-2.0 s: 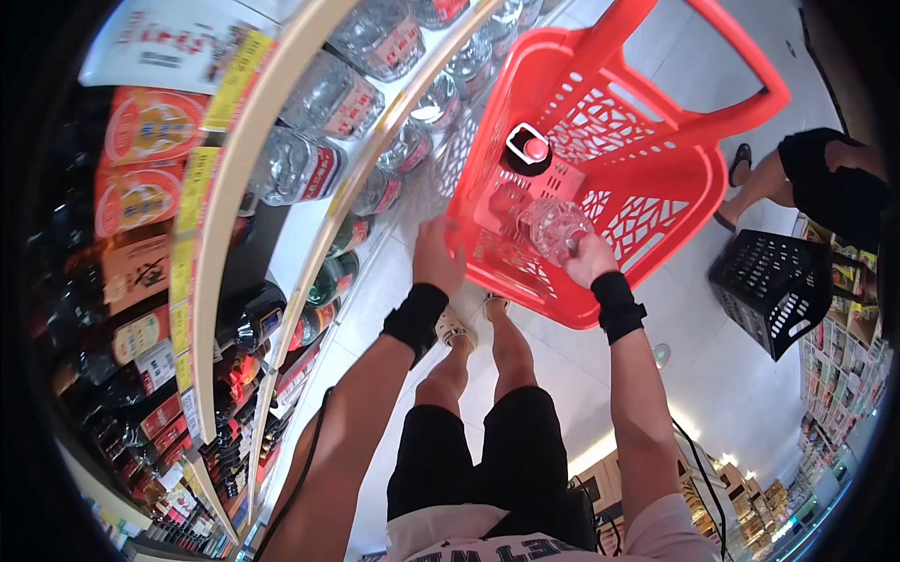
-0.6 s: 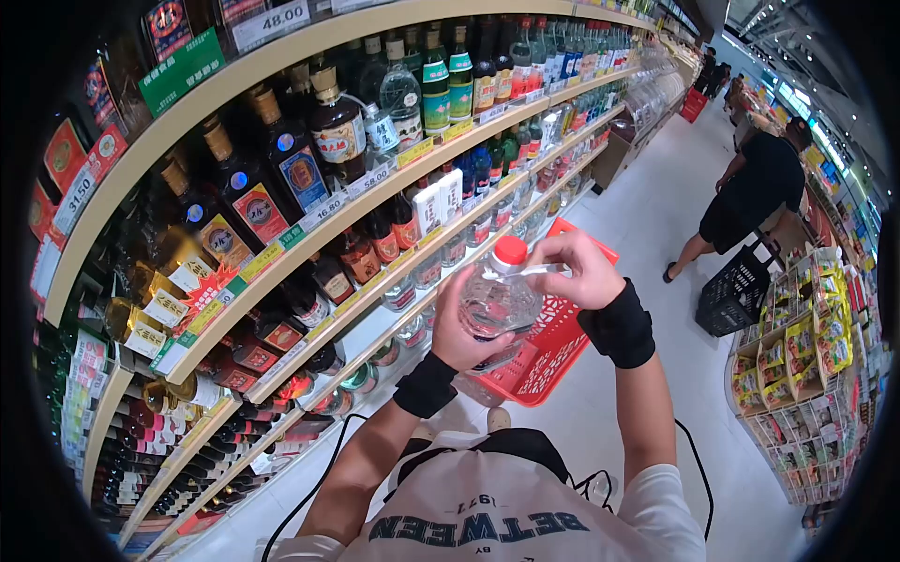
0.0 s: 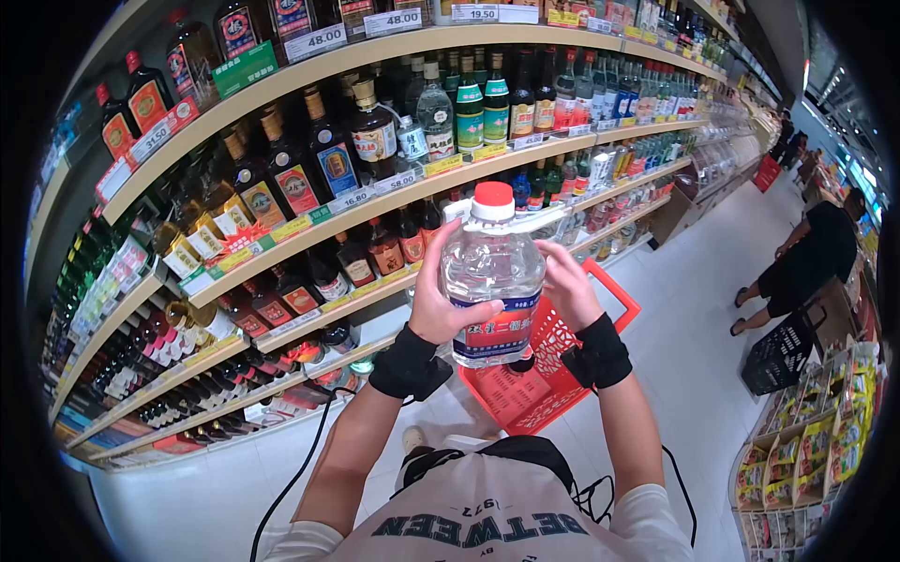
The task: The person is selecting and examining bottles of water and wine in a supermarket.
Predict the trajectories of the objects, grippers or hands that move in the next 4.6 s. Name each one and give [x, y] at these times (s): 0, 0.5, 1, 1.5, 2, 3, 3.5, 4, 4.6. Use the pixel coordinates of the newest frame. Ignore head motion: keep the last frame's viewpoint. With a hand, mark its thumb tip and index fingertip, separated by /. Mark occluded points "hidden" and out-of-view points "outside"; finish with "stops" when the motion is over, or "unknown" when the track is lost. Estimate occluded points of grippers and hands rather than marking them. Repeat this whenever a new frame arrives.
clear plastic jug with red cap and blue-red label: [492, 281] [492, 297] [508, 301] [513, 293] [522, 291] [493, 308] [485, 311] [504, 310] [506, 294]
left hand: [497, 305]/[459, 223] [496, 309]/[463, 236] [460, 308]/[454, 270] [476, 307]/[469, 277] [491, 312]/[475, 275] [487, 334]/[474, 305] [435, 327]/[464, 317] [449, 319]/[462, 319] [488, 323]/[468, 290]
right hand: [549, 260]/[533, 246] [526, 330]/[513, 276] [536, 319]/[523, 285] [549, 295]/[526, 284] [563, 293]/[529, 291] [537, 309]/[528, 289] [541, 319]/[500, 315] [556, 332]/[514, 306] [536, 334]/[550, 283]

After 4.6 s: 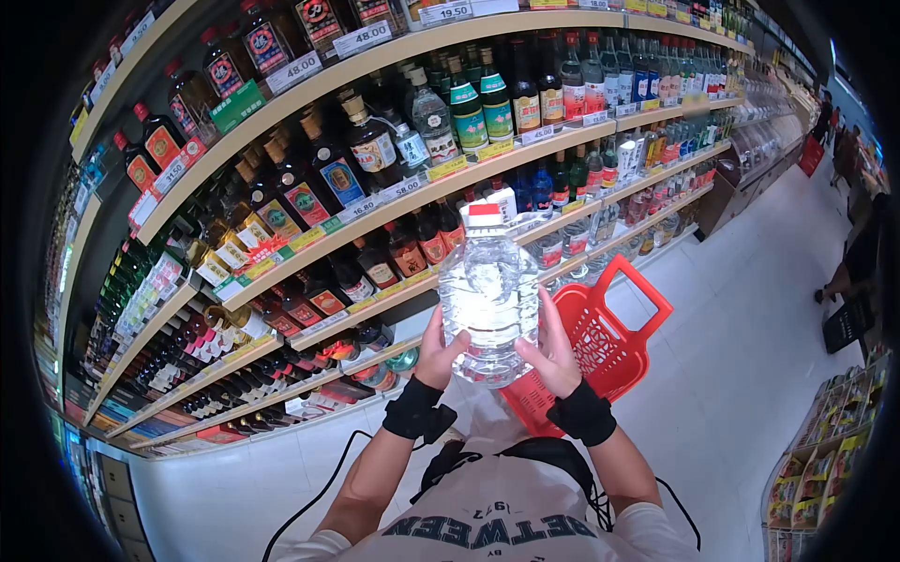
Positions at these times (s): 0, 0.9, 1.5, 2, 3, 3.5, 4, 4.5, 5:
clear plastic jug with red cap and blue-red label: [489, 301] [483, 298] [496, 329] [450, 371] [425, 338] [434, 352] [422, 334] [420, 321] [422, 310]
left hand: [468, 330]/[457, 296] [474, 343]/[448, 302] [418, 282]/[464, 280] [404, 306]/[424, 294] [385, 317]/[383, 298] [424, 356]/[416, 328] [413, 351]/[410, 327] [412, 341]/[409, 322] [413, 323]/[403, 305]
right hand: [516, 344]/[539, 289] [476, 347]/[522, 279] [546, 343]/[513, 338] [506, 349]/[460, 359] [466, 375]/[451, 350] [460, 369]/[437, 363] [438, 348]/[425, 347] [438, 326]/[426, 324] [437, 316]/[427, 319]

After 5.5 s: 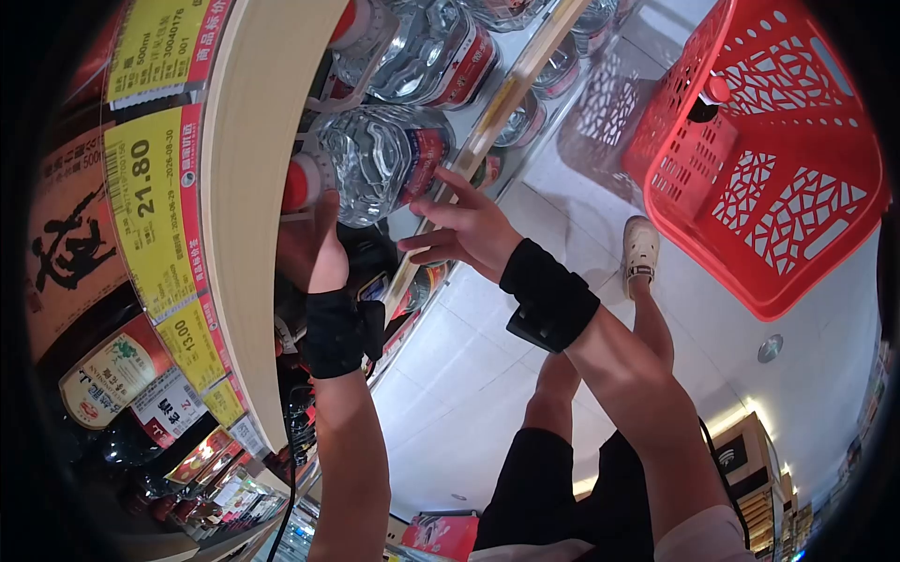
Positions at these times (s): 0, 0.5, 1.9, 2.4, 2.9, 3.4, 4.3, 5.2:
clear plastic jug with red cap and red-white label: [422, 53] [422, 53] [422, 53] [422, 53] [422, 53] [422, 53] [409, 41] [437, 35]
left hand: [327, 191]/[274, 171] [384, 213]/[288, 195] [380, 192]/[316, 183] [511, 329]/[495, 306] [555, 317]/[545, 296] [515, 196]/[472, 168] outside [484, 132]/[435, 111]
right hand: [426, 202]/[428, 176] [483, 234]/[466, 229] [520, 248]/[508, 242] [573, 291]/[563, 283] [628, 291]/[617, 280] [621, 199]/[613, 167] outside [534, 68]/[524, 20]

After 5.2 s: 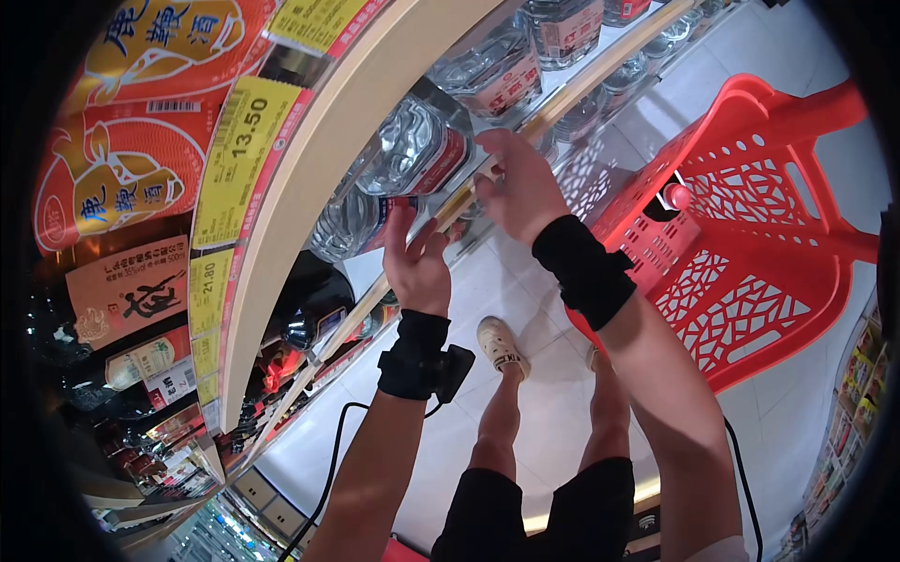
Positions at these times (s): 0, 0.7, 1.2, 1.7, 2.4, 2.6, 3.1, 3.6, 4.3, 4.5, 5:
clear plastic jug with red cap and blue-red label: [352, 225] [352, 225] [352, 225] [356, 229] [356, 230] [360, 223] [360, 220] [360, 220] [383, 219] [373, 216] [361, 210]
left hand: [433, 232]/[402, 203] [427, 230]/[388, 186] [415, 255]/[397, 236] [375, 244]/[347, 225] [381, 242]/[342, 220] [384, 248]/[343, 231] [491, 317]/[478, 298] [430, 192]/[356, 183] [385, 156]/[322, 144] [346, 228]/[301, 216] [324, 237]/[280, 217]
right hand: [483, 188]/[489, 141] [446, 170]/[445, 106] [475, 171]/[477, 128] [398, 255]/[391, 194] [406, 257]/[401, 193] [460, 256]/[449, 218] [578, 303]/[578, 301] [635, 321]/[632, 316] [643, 321]/[639, 318] [641, 322]/[637, 318] [616, 329]/[614, 323]

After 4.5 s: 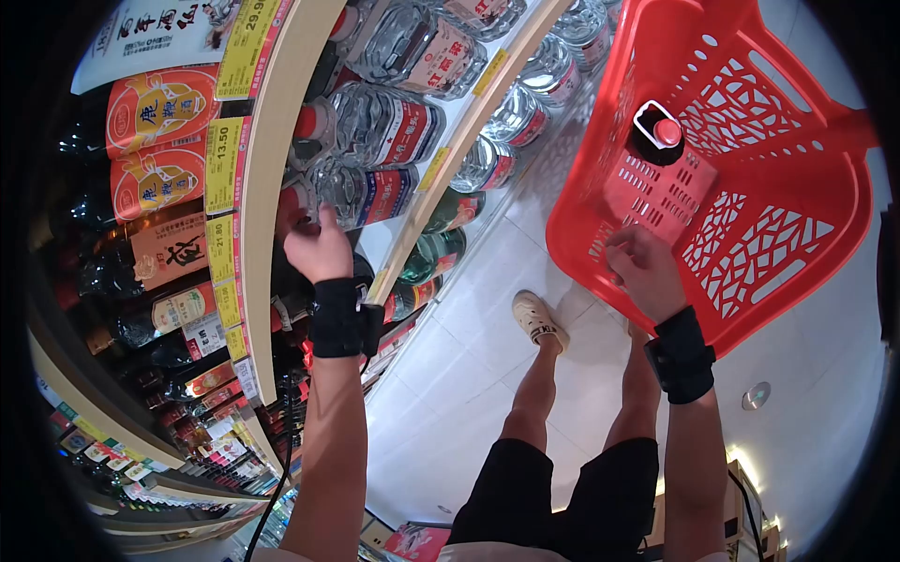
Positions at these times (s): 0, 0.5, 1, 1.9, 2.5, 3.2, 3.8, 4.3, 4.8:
dark wine bottle with red cap and white handle: [657, 135] [657, 135] [657, 135] [657, 135] [650, 129] [651, 136] [652, 160] [665, 227] [694, 264]
left hand: [327, 202]/[295, 199] [322, 216]/[288, 207] [501, 264]/[492, 253] [600, 300]/[599, 278] [612, 294]/[613, 270] [624, 297]/[625, 282] [621, 291]/[623, 273] [642, 270]/[645, 263] [669, 288]/[685, 294]
right hand: [611, 251]/[610, 248] [586, 261]/[587, 257] [601, 267]/[601, 260] [655, 206]/[661, 184] [627, 147]/[647, 114] [633, 145]/[642, 139] [669, 167]/[666, 164] [683, 257]/[674, 240] [682, 329]/[696, 316]

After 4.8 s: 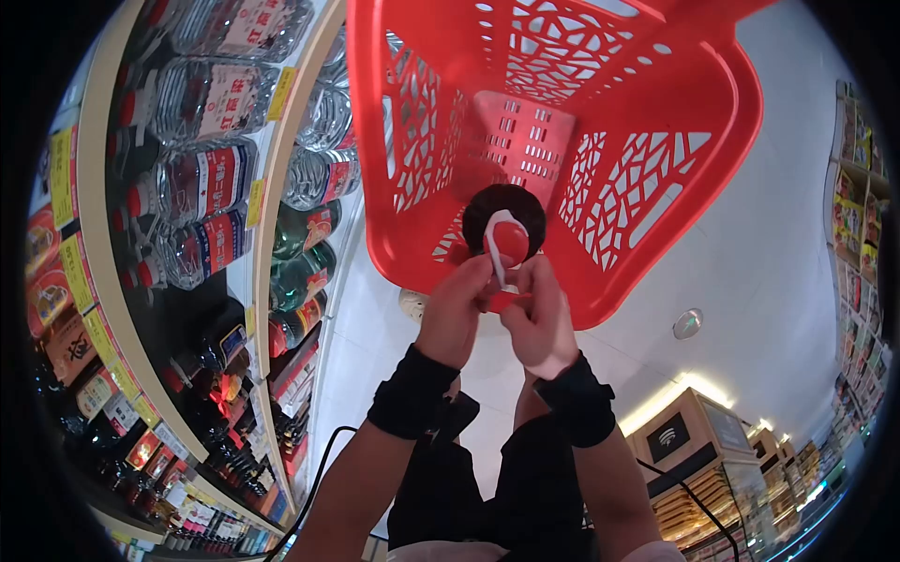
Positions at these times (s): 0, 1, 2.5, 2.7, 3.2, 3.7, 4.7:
dark wine bottle with red cap and white handle: [503, 228] [517, 357] hidden hidden hidden hidden hidden
left hand: [475, 263]/[505, 262] [237, 539]/[278, 540] unknown
right hand: [509, 303]/[521, 284] [528, 259]/[509, 250] unknown

